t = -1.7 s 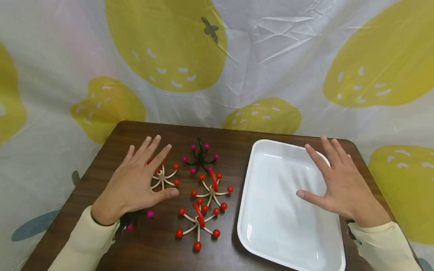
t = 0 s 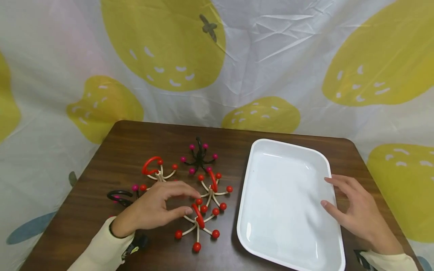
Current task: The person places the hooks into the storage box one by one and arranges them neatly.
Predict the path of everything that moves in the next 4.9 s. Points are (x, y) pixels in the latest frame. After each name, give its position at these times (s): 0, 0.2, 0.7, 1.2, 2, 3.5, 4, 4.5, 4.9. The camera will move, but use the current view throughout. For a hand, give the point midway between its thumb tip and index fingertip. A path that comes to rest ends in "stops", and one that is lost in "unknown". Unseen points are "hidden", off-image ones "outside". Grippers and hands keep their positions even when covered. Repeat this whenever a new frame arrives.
cream hook with red loop and balls: (198, 224) (198, 224) (198, 223) (199, 224) (197, 217) (247, 195) (271, 184) (278, 175) hidden
left hand: (201, 200) (203, 205) (202, 207) (201, 207) (201, 197) (262, 174) (286, 164) (293, 155) unknown

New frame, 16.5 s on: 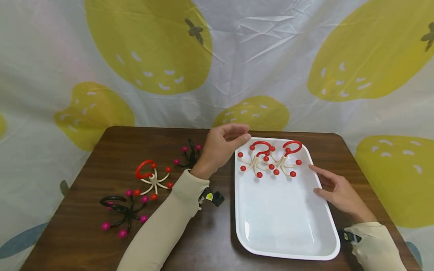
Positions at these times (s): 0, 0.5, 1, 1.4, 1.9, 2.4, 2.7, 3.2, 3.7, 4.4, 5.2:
black hook with pink balls: (191, 157) (191, 157) (191, 157) (191, 157) (191, 157) (193, 159) (193, 159) (194, 159) (194, 159) (197, 158) (210, 159)
left hand: (250, 133) (225, 132) (204, 135) (198, 139) (200, 142) (197, 142) (197, 141) (198, 141) (199, 140) (202, 139) (214, 139)

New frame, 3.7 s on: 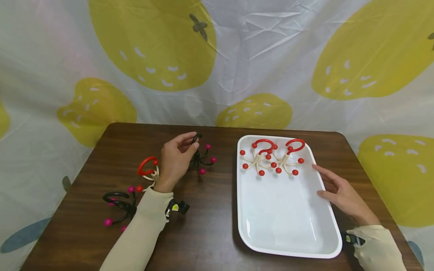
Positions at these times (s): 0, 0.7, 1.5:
black hook with pink balls: (198, 157) (201, 156) (215, 157)
left hand: (201, 138) (205, 136) (218, 137)

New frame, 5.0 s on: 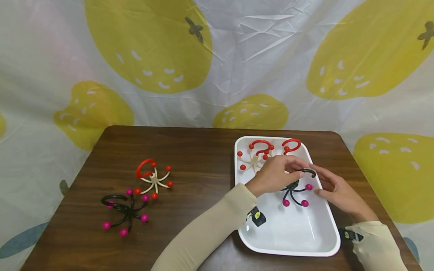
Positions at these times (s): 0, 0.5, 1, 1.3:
left hand: (303, 169) (300, 172) (299, 167) (296, 162)

